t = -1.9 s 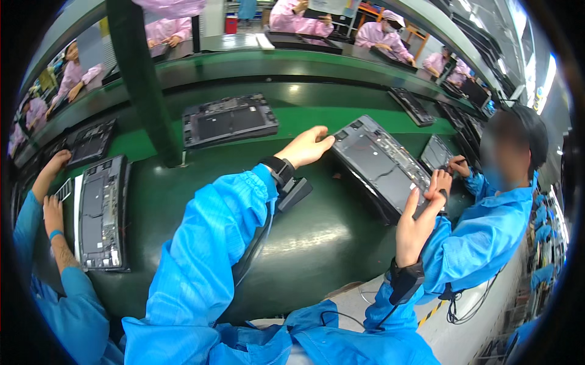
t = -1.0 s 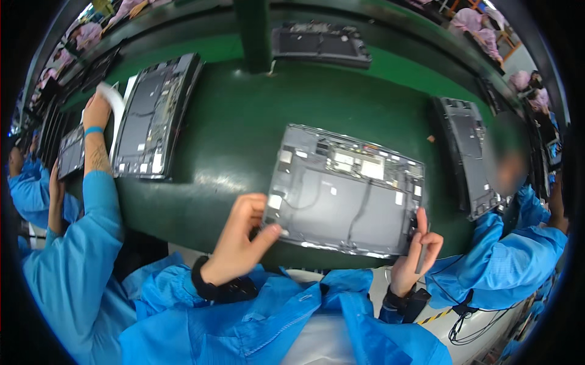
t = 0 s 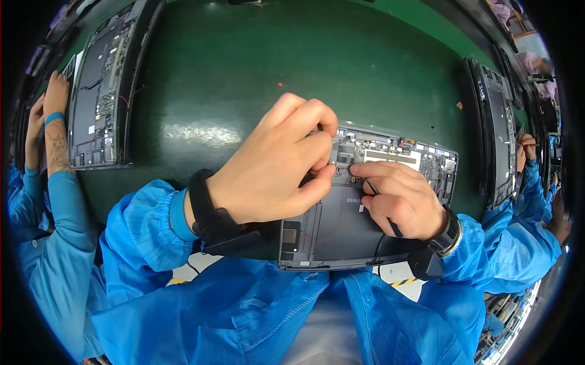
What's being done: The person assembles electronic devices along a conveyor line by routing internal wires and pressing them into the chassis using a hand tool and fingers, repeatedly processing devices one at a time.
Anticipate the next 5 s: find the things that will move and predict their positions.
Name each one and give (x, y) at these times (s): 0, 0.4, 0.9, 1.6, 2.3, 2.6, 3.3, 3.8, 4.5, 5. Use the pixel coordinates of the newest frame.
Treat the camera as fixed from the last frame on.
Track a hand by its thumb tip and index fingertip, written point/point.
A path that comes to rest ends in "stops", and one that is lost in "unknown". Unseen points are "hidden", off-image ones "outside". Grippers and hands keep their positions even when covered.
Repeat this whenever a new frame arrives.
open gray tablet chassis: (364, 196) (361, 194) (357, 194) (358, 191) (354, 188) (354, 187) (351, 189) (360, 190) stops
black plastic pry tool: (384, 208) (348, 199) (379, 215) (356, 205) (332, 206) (339, 205) (366, 208) (417, 213) (384, 212) (375, 212)
left hand: (324, 170)/(310, 169) (322, 176)/(320, 167) (318, 182)/(322, 172) (308, 173)/(309, 168) (290, 172)/(300, 163) (286, 176)/(304, 169) (294, 173)/(300, 159) (308, 253)/(326, 233) (323, 177)/(329, 165) (325, 187)/(330, 181)
right hand: (369, 213)/(367, 200) (348, 219)/(347, 212) (362, 219)/(363, 207) (354, 219)/(357, 212) (336, 222)/(338, 213) (343, 225)/(349, 216) (344, 212)/(347, 202) (383, 223)/(394, 210) (368, 217)/(373, 204) (360, 223)/(358, 209)

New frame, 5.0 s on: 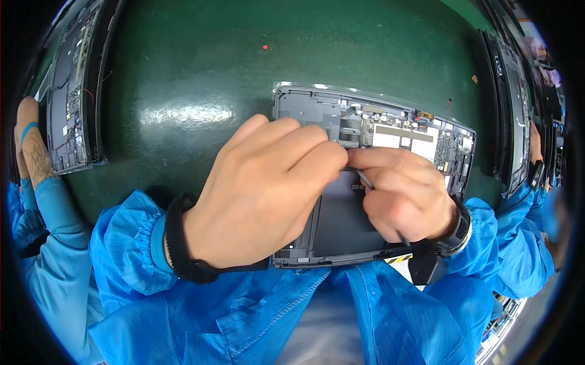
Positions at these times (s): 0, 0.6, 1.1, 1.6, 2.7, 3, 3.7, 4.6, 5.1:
open gray tablet chassis: (369, 177) (366, 182) (358, 184) (378, 174) (364, 181) (340, 190) (354, 182) (314, 186) (309, 188)
black plastic pry tool: (382, 204) (403, 152) (385, 172) (450, 183) (337, 253) (330, 255) (349, 260) (358, 216) (351, 230)
left hand: (322, 175)/(327, 168) (319, 163)/(325, 157) (314, 159)/(334, 146) (322, 146)/(353, 129) (309, 138)/(352, 87) (300, 146)/(344, 99) (314, 139)/(361, 92) (300, 173)/(360, 102) (290, 172)/(349, 99)
right hand: (364, 216)/(362, 201) (359, 144)/(379, 136) (354, 142)/(359, 129) (420, 164)/(423, 165) (319, 241)/(314, 233) (314, 240)/(311, 236) (328, 252)/(329, 248) (333, 191)/(330, 181) (325, 201)/(325, 199)

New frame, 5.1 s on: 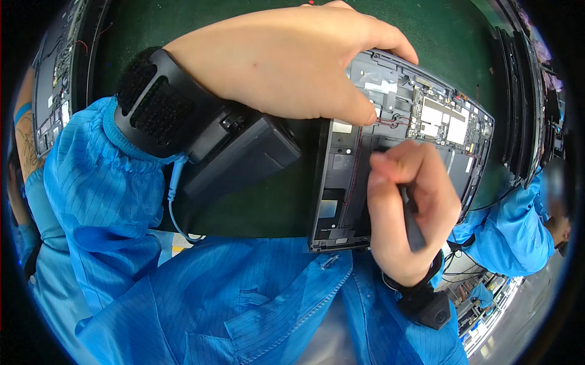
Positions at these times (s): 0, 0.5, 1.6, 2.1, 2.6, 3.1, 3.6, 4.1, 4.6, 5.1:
open gray tablet chassis: (400, 151) (413, 156) (425, 150) (429, 158) (437, 164) outside outside stops
open gray tablet chassis: (524, 108) (524, 108) (524, 108) (524, 108) (524, 108) (524, 108) (531, 106) (540, 107) (443, 131) (439, 137)
black plastic pry tool: (407, 205) (420, 241) (441, 175) (437, 182) (443, 232) hidden hidden hidden hidden (468, 147)
left hand: (365, 134)/(416, 67) (361, 107)/(414, 63) (361, 106)/(413, 65) (366, 107)/(415, 68) (368, 101)/(411, 53) outside (508, 34)/(491, 10) (513, 57)/(494, 1) (315, 178)/(327, 116) (369, 80)/(368, 65)
right hand: (376, 174)/(379, 172) (392, 212)/(398, 209) (420, 153)/(422, 150) (413, 158)/(422, 151) (409, 225)/(440, 216) outside (543, 152)/(543, 162) (532, 190)/(527, 200) (487, 178)/(489, 191) (428, 136)/(462, 139)

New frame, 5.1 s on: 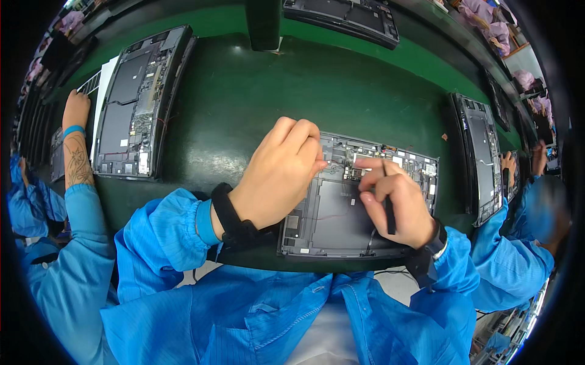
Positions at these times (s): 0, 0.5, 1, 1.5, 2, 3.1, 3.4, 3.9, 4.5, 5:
open gray tablet chassis: (359, 196) (356, 192) (352, 190) (349, 190) (347, 192) (343, 188) (342, 187) (351, 187) stops
black plastic pry tool: (388, 199) (368, 205) (363, 201) (369, 203) (370, 198) (353, 206) (336, 217) (345, 202) (377, 197) (375, 202)
left hand: (318, 167)/(314, 159) (317, 169)/(312, 162) (322, 178)/(325, 167) (319, 171)/(323, 163) (319, 176)/(323, 169) (300, 164)/(299, 159) (298, 165)/(298, 159) (319, 234)/(324, 214) (324, 174)/(320, 169) (320, 168)/(314, 165)
right hand: (359, 197)/(377, 195) (348, 206)/(353, 198) (347, 210)/(346, 196) (354, 207)/(354, 197) (350, 204)/(351, 194) (339, 211)/(337, 198) (329, 209)/(327, 200) (328, 197)/(332, 196) (353, 199)/(362, 194) (357, 209)/(359, 197)

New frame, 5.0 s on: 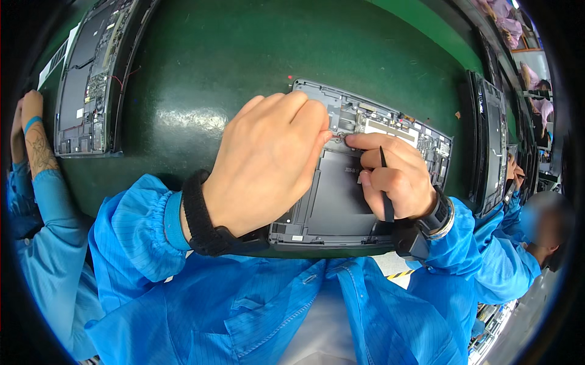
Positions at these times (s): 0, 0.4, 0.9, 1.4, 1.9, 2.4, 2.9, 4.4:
black plastic pry tool: (385, 184) (379, 187) (383, 132) (375, 132) (380, 251) (336, 240) (339, 253) (392, 243)
left hand: (322, 138)/(315, 133) (325, 153)/(321, 148) (323, 143)/(317, 136) (316, 136)/(322, 122) (318, 124)/(336, 83) (318, 149)/(332, 116) (316, 149)/(337, 113) (306, 142)/(333, 96)
right hand: (360, 189)/(367, 177) (357, 194)/(362, 181) (354, 135)/(373, 123) (351, 128)/(365, 108) (351, 213)/(356, 208) (309, 216)/(320, 218) (313, 232)/(324, 236) (359, 240)/(388, 236)

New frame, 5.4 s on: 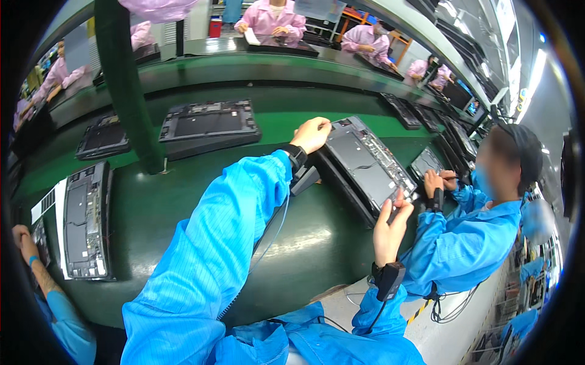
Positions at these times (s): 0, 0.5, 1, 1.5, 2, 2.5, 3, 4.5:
open gray tablet chassis: (367, 164) (274, 189) (214, 157) (250, 253) (249, 262) (245, 259) (244, 260) (240, 257)
black plastic pry tool: (339, 270) (355, 254) (287, 161) (343, 259) (280, 253) (264, 257) (249, 270) (231, 265)
left hand: (328, 125)/(323, 121) (216, 193)/(209, 172) (181, 163)/(170, 158) (211, 301)/(198, 277) (223, 246)/(223, 240) (220, 246)/(211, 248) (220, 251)/(216, 246) (205, 251)/(201, 247)
right hand: (388, 202)/(394, 204) (350, 233)/(356, 237) (278, 156)/(282, 155) (333, 244)/(339, 245) (259, 249)/(265, 245) (249, 264)/(250, 255) (242, 270)/(239, 264) (237, 277)/(230, 271)

